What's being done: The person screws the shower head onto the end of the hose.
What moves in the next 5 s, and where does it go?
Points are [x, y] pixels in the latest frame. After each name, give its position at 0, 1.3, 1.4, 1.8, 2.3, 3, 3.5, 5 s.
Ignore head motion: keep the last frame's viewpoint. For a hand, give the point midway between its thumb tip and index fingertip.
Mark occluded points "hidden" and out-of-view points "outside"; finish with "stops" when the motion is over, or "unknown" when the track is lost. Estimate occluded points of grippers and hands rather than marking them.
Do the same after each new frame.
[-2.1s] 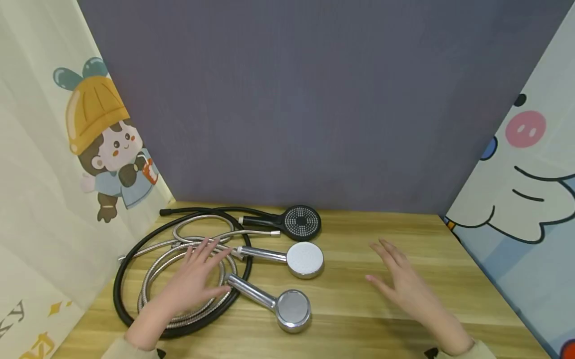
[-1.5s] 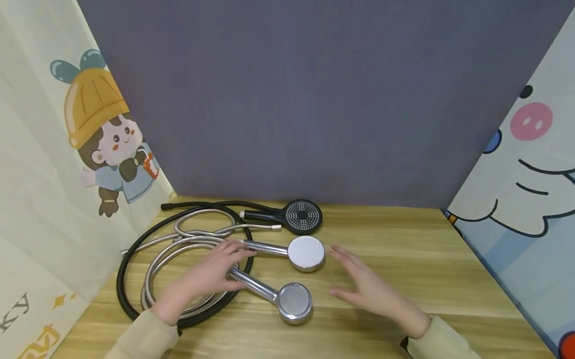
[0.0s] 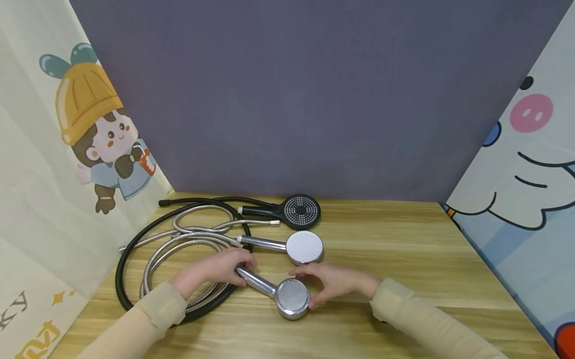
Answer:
chrome shower head with metal face: [275, 292] [279, 286] [281, 284] [287, 270] [294, 248] [306, 241] [311, 243] [308, 208]
left hand: [251, 281] [250, 276] [252, 275] [256, 265] [260, 248] [268, 243] [265, 244] [268, 214]
right hand: [301, 293] [302, 285] [303, 283] [311, 266] [322, 241] [334, 228] [337, 230] [347, 235]

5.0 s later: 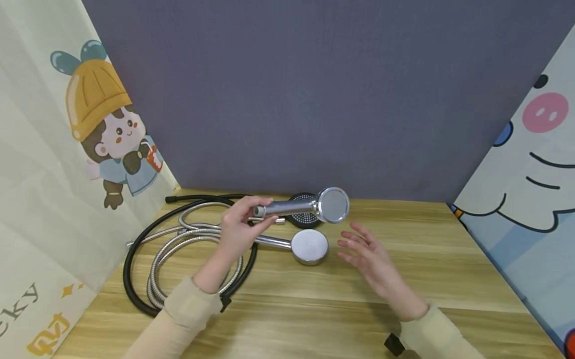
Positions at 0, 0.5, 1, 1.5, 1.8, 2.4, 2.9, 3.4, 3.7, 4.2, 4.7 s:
chrome shower head with metal face: [314, 206] [320, 203] [326, 205] [328, 205] [333, 204] [340, 201] [344, 205] [346, 206] [349, 205] [363, 201] [375, 202]
left hand: [274, 212] [284, 214] [293, 219] [295, 224] [299, 227] [307, 230] [309, 233] [311, 239] [315, 241] [308, 245] [288, 249]
right hand: [353, 234] [334, 238] [317, 232] [317, 222] [322, 219] [328, 217] [330, 219] [334, 221] [338, 219] [351, 213] [365, 213]

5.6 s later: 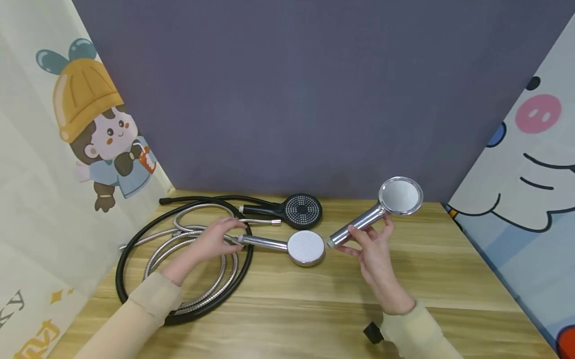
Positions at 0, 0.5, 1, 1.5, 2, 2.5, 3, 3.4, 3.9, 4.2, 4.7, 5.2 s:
left hand: [245, 239] [240, 239] [238, 243] [233, 243] [232, 238] [242, 230] [251, 226] [265, 225] [288, 229] [298, 231] [303, 229] [305, 229]
right hand: [371, 219] [369, 220] [369, 222] [370, 222] [369, 220] [369, 219] [368, 218] [366, 214] [365, 210] stops

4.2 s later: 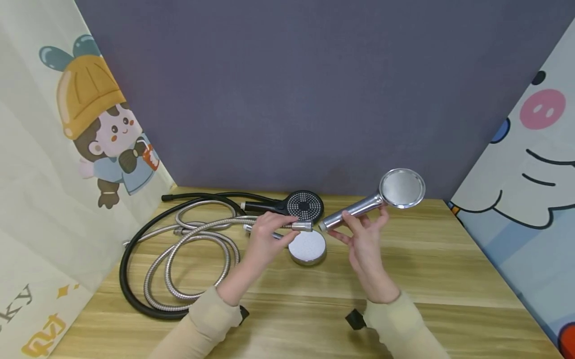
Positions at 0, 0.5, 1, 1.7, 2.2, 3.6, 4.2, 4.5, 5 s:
left hand: [300, 227] [305, 226] [307, 226] [308, 227] stops

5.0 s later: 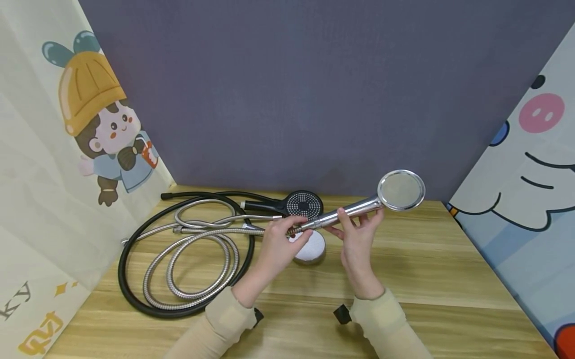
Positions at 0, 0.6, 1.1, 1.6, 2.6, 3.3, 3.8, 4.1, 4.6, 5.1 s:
chrome shower head with metal face: [376, 201] [376, 202] [376, 201] [376, 200] [373, 201] [370, 204] [369, 205] [365, 204] [355, 197] [342, 196]
left hand: [312, 227] [311, 226] [313, 227] [313, 229] [312, 231] [320, 227] [319, 226] [315, 224] [306, 217] [292, 214]
right hand: [363, 204] [362, 204] [361, 203] [362, 202] [360, 203] [358, 205] [357, 206] [353, 207] [358, 209] [381, 209]

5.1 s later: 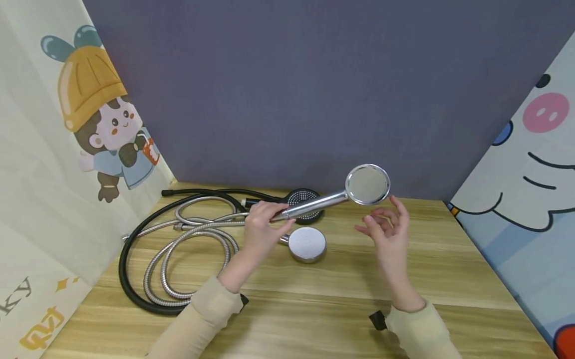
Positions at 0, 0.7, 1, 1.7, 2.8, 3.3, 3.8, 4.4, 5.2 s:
chrome shower head with metal face: [344, 195] [330, 210] [329, 220] [325, 243] [317, 269] [314, 272] [312, 275] [309, 276] [304, 278]
left hand: [293, 213] [276, 221] [273, 228] [271, 243] [268, 256] [269, 258] [267, 261] [265, 261] [262, 257]
right hand: [383, 209] [379, 219] [374, 227] [364, 247] [344, 279] [340, 281] [337, 284] stops

